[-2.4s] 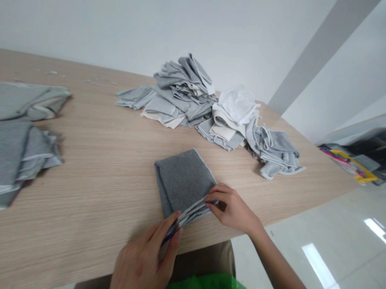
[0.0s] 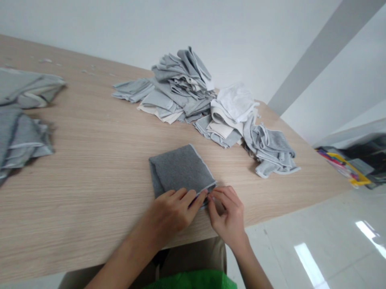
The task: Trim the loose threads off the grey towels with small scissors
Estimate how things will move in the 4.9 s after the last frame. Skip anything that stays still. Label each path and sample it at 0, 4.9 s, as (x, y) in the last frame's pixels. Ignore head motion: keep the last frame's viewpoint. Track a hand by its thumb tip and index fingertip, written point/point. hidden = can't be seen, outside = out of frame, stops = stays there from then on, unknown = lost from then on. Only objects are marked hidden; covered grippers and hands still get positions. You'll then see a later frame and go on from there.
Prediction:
small purple thread scissors: (205, 201) (78, 228)
folded dark grey towel: (181, 173) (180, 187)
left hand: (195, 202)/(206, 192) (89, 231)/(99, 212)
right hand: (213, 199)/(206, 199) (184, 163)/(179, 143)

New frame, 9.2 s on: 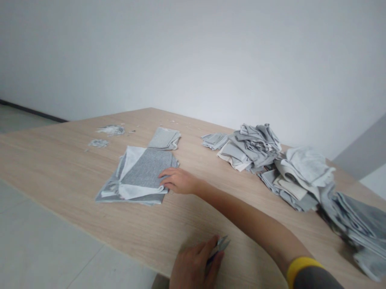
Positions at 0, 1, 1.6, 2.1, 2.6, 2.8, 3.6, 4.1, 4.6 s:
small purple thread scissors: (217, 250) (216, 249) (214, 249) (213, 247) (204, 237) (199, 233) (207, 251) (203, 246) (201, 211)
grey towel with pale underside: (144, 173) (191, 162) (254, 198) (253, 215) (256, 218) (251, 217) (257, 229) (262, 236) (259, 233)
left hand: (218, 256)/(220, 239) (219, 253)/(220, 238) (220, 252)/(220, 237) (221, 253)/(219, 236) (212, 241)/(206, 227) (207, 235)/(203, 225) (207, 251)/(215, 247) (202, 247)/(211, 236) (205, 212)/(204, 205)
right hand: (164, 186)/(161, 189) (220, 100)/(213, 104) (288, 155)/(284, 157) (322, 231)/(318, 236) (282, 228)/(275, 219) (254, 227)/(252, 206) (280, 251)/(269, 254) (234, 222)/(229, 210) (218, 207)/(214, 206)

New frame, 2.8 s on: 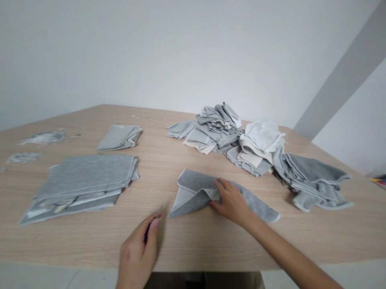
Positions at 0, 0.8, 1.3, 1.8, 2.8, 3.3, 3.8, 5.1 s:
small purple thread scissors: (151, 225) (166, 238) (160, 234) (157, 203) (154, 197) (152, 199) (152, 198) (156, 199)
grey towel with pale underside: (211, 195) (213, 204) (215, 209) stops
left hand: (158, 224)/(160, 216) (165, 238)/(175, 231) (158, 236)/(169, 223) (160, 203)/(163, 196) (156, 196)/(159, 189) (156, 196)/(159, 190) (155, 195)/(159, 189) (159, 198)/(163, 192)
right hand: (212, 203)/(211, 185) (232, 216)/(222, 222) (190, 204)/(186, 194) (179, 195)/(176, 194) (171, 194)/(173, 193) (175, 192)/(174, 196) (177, 189)/(176, 193) (174, 191)/(170, 190)

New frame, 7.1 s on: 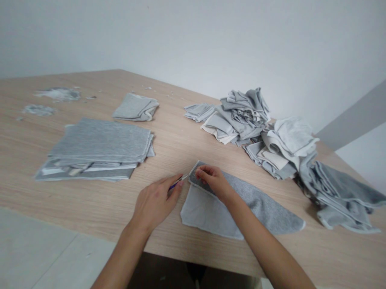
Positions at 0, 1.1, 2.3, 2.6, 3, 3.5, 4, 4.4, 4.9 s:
small purple thread scissors: (177, 183) (165, 199) (163, 199) (163, 199) (162, 201) (174, 211) (165, 217) (170, 215) (174, 212)
left hand: (181, 183)/(182, 176) (167, 202)/(172, 189) unknown
right hand: (195, 171)/(196, 176) (226, 147)/(226, 153) (193, 129)/(185, 128) (221, 164)/(218, 154) (242, 201)/(238, 179) (254, 197)/(249, 185) (248, 228)/(247, 209) (223, 238)/(221, 223) (228, 226)/(223, 227)

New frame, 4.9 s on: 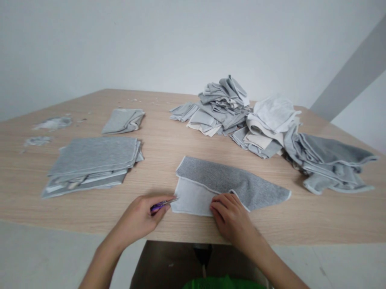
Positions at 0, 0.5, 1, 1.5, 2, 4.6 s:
small purple thread scissors: (163, 205) (168, 201) (167, 190) (162, 188) (169, 186) (193, 185)
left hand: (169, 207)/(176, 198) (172, 202)/(179, 200) (178, 192)/(176, 202) (178, 190)/(180, 183) (176, 184)/(184, 178) (189, 190)/(196, 177)
right hand: (213, 208)/(209, 210) (201, 219)/(197, 212) (186, 200)/(179, 198) (187, 190)/(184, 191) (190, 188)/(189, 190) (201, 181)/(198, 186)

